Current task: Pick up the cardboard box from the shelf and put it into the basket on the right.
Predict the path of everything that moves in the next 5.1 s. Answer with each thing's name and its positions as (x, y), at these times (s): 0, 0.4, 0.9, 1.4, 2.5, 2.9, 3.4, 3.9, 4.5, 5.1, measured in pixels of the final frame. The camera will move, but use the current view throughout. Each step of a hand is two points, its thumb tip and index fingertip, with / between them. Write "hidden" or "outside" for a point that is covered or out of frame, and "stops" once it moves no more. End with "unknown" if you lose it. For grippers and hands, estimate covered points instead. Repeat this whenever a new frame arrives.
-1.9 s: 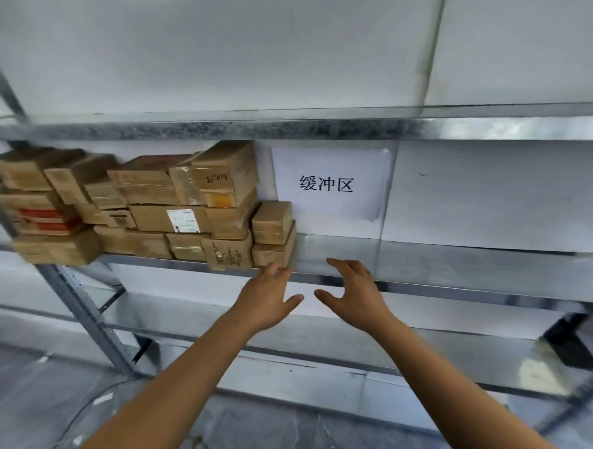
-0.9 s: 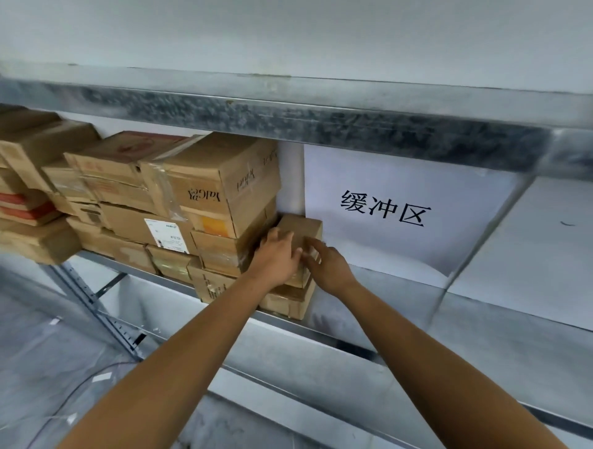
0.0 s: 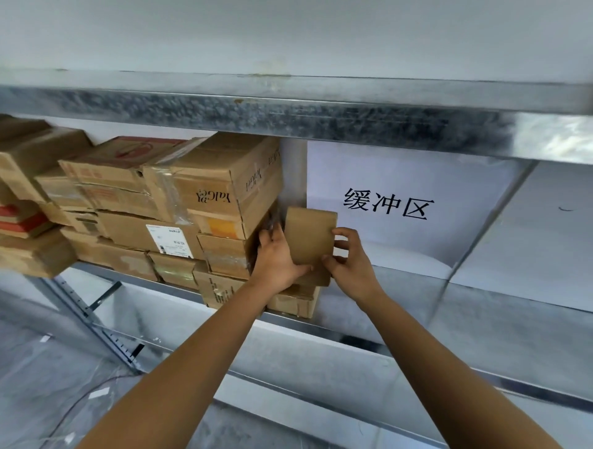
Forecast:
small cardboard box with pink 泰安 note: (309, 243) (302, 267) (266, 338) (268, 400) hidden hidden hidden hidden hidden hidden
left hand: (314, 265)/(277, 216) (306, 292)/(273, 233) (233, 309)/(236, 319) (245, 384)/(244, 337) unknown
right hand: (323, 254)/(331, 230) (312, 260)/(334, 236) (288, 329)/(316, 309) (302, 421)/(317, 383) unknown

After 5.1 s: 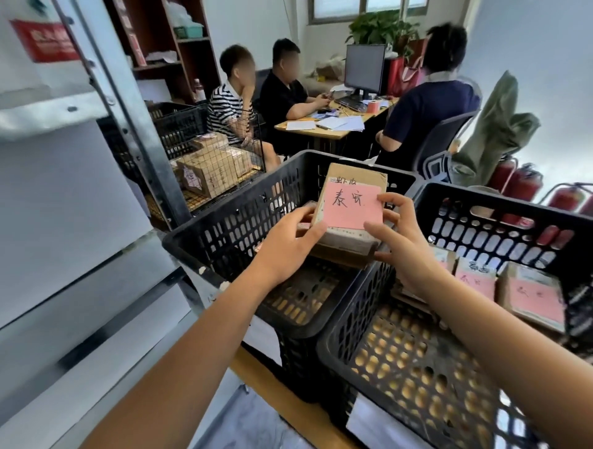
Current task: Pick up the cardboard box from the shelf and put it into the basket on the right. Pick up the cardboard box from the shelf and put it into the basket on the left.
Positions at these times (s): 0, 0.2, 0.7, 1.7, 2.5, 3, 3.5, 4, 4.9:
small cardboard box with pink 泰安 note: (349, 212) (374, 209) (446, 222) (400, 312) (401, 313) (413, 335) hidden hidden hidden
left hand: (325, 218)/(318, 200) (350, 213)/(342, 195) (387, 221)/(382, 203) (388, 266)/(388, 237) (379, 272)/(378, 242) (373, 286)/(363, 251) (188, 339)/(171, 296) unknown
right hand: (366, 221)/(376, 198) (395, 205)/(407, 171) (463, 230)/(481, 186) (402, 321)/(418, 298) (400, 329)/(418, 288) (404, 292)/(420, 241) (206, 347)/(201, 276) unknown

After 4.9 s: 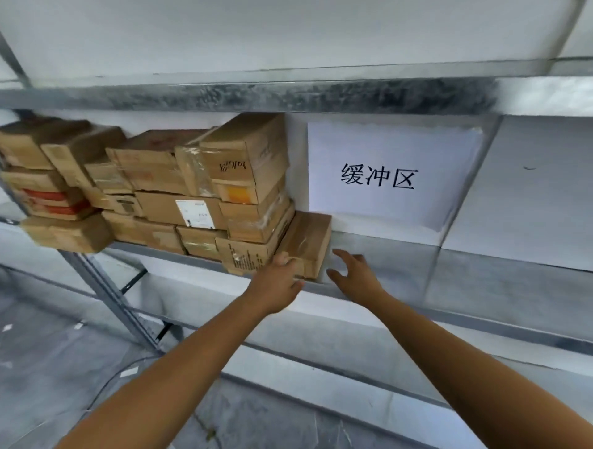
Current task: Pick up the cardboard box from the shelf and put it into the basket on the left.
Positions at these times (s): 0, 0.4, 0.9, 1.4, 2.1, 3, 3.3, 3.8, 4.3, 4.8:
taped cardboard box with pink 济南 note, marked 5082: (305, 243) (309, 236) (315, 243) (321, 254) (299, 258) (395, 366) outside hidden hidden hidden
left hand: (304, 279)/(299, 259) (305, 254)/(299, 242) (317, 254)/(298, 239) (326, 268)/(299, 241) (260, 237)/(279, 238) (346, 346)/(354, 331) outside unknown
right hand: (326, 270)/(333, 250) (314, 254)/(315, 244) (322, 252)/(325, 249) (335, 247)/(349, 238) (336, 246)/(329, 241) (438, 390)/(453, 354) outside unknown

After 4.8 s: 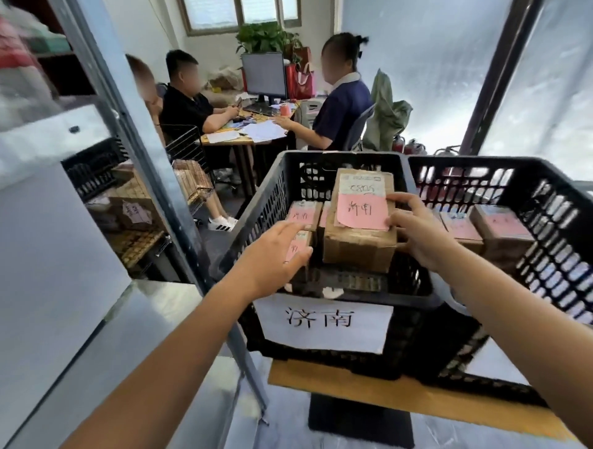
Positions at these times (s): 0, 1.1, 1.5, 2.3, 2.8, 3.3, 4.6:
taped cardboard box with pink 济南 note, marked 5082: (361, 218) (329, 256) (326, 263) (331, 259) (331, 259) (331, 259) hidden
left hand: (311, 246)/(306, 219) (307, 243)/(299, 222) (307, 246)/(298, 229) (309, 248)/(298, 233) (308, 251)/(291, 231) (286, 349)/(243, 313) unknown
right hand: (383, 221)/(383, 197) (340, 258)/(343, 247) (319, 287)/(333, 251) (327, 261)/(333, 216) (311, 252)/(325, 213) (297, 345)/(283, 275) unknown

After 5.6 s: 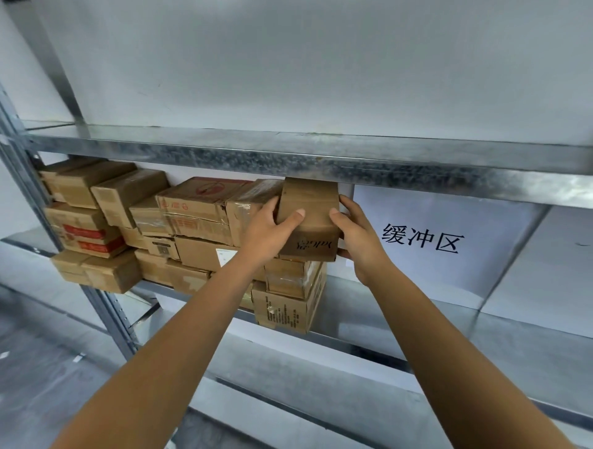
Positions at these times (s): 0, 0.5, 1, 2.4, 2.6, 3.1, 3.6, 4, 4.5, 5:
larger cardboard box with black script and pink 济南 note: (309, 219) (338, 283) (405, 349) hidden hidden hidden hidden hidden hidden hidden
left hand: (309, 207)/(293, 198) (336, 303)/(301, 254) (405, 378)/(383, 304) unknown
right hand: (332, 207)/(337, 192) (379, 270)/(366, 263) (474, 339)/(434, 336) unknown

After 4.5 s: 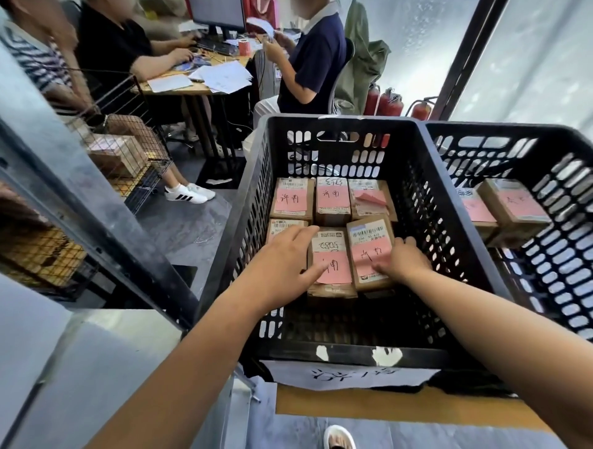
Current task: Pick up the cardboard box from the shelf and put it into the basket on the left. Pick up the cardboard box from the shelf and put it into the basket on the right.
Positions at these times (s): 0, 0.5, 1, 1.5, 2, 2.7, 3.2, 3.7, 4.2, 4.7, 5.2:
larger cardboard box with black script and pink 济南 note: (372, 252) (381, 257) (381, 257) (388, 279) hidden hidden hidden hidden hidden hidden hidden
left hand: (330, 259)/(320, 216) (330, 260)/(321, 218) (327, 262)/(316, 221) (322, 277)/(302, 240) (373, 407)/(316, 347) unknown
right hand: (372, 266)/(397, 242) (386, 276)/(383, 253) (375, 271)/(373, 237) (358, 268)/(369, 221) (388, 383)/(376, 288) unknown

